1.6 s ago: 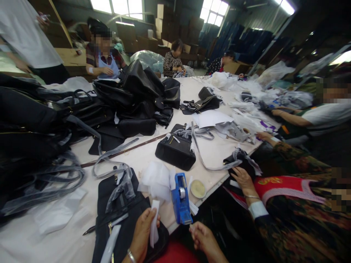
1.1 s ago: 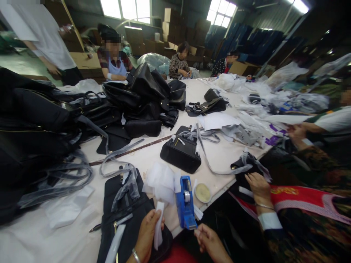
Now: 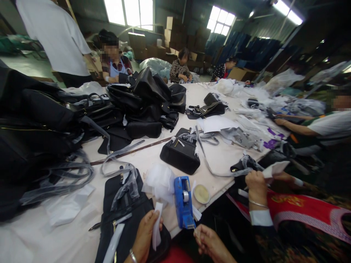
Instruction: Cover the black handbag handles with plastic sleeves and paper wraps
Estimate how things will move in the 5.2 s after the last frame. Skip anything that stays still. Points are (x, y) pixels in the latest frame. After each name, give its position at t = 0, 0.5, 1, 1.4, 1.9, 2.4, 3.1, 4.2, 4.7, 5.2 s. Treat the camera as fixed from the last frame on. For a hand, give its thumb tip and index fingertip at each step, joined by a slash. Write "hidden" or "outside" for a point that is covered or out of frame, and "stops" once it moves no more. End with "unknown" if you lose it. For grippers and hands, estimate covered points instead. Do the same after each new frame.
white paper wrap: (157, 224) (158, 223) (160, 223) (158, 225) (156, 223) (153, 222) (158, 215) (158, 218) stops
left hand: (161, 211)/(161, 220) (160, 210)/(162, 219) (163, 211)/(164, 219) (162, 214)/(166, 217) (159, 213)/(163, 218) (155, 210)/(162, 214) (162, 211)/(165, 210) (157, 214)/(164, 219) (158, 216)/(163, 216) (161, 215)/(166, 214)
right hand: (196, 231)/(196, 237) (196, 229)/(195, 236) (184, 229)/(183, 237) (167, 213)/(163, 217) (166, 212)/(158, 207) (163, 207)/(163, 204) (159, 206)/(161, 211) (165, 209)/(163, 206) (161, 219)/(159, 215) (162, 229)/(158, 212)

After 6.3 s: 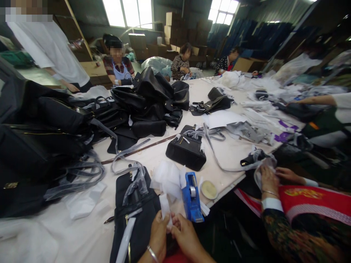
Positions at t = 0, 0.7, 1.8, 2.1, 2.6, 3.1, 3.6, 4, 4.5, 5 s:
left hand: (172, 213)/(171, 213) (171, 212)/(170, 211) (174, 219)/(175, 223) (173, 217)/(175, 220) stops
right hand: (172, 228)/(171, 227) (174, 227)/(174, 228) (175, 232)/(173, 233) (204, 213)/(203, 216) (202, 216)/(203, 224) (202, 224)/(203, 232) (201, 224)/(204, 232) (200, 228)/(204, 235) (177, 214)/(173, 219) (175, 210)/(173, 198)

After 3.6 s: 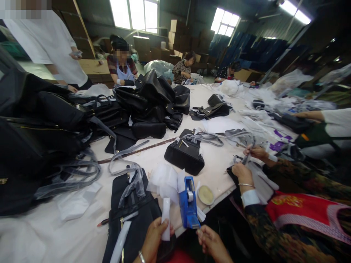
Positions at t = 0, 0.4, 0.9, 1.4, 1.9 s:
right hand: (198, 230)/(200, 237) (197, 233)/(200, 241) (174, 218)/(171, 223) (172, 214)/(170, 201) (167, 210)/(165, 214)

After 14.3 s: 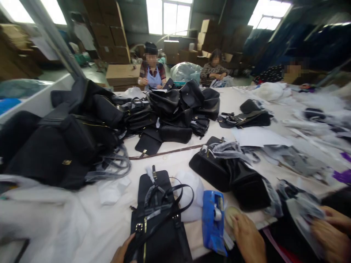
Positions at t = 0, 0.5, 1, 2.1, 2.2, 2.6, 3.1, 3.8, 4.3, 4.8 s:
black handbag with bare straps: hidden (157, 230) (146, 227) (147, 220) (147, 220) (147, 220) (147, 220) (147, 220) (150, 221) (139, 218)
clear plastic sleeve: hidden hidden hidden (100, 221) (100, 221) (106, 216) (108, 226) (95, 233) (79, 243) (69, 251)

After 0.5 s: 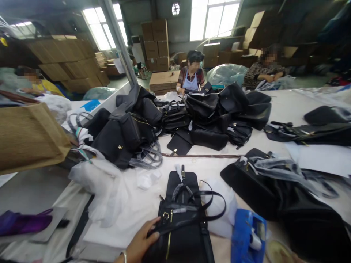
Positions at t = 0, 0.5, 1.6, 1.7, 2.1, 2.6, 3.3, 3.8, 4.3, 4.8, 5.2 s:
black handbag with bare straps: (183, 228) (174, 220) (175, 214) (175, 214) (175, 214) (175, 214) (175, 214) (177, 217) (169, 209) (169, 211) (171, 214)
clear plastic sleeve: hidden hidden (138, 200) (138, 200) (143, 198) (144, 206) (137, 207) (125, 210) (119, 213) (125, 216) (138, 216)
left hand: (158, 234)/(160, 220) (151, 200)/(157, 192) (133, 199)/(133, 203) (133, 199)/(133, 203) (138, 203)/(139, 191) (129, 200)/(135, 199) (136, 210)/(136, 211) (125, 213)/(123, 216) (120, 212)/(121, 216) (124, 217)/(126, 217) (136, 218)/(137, 223)

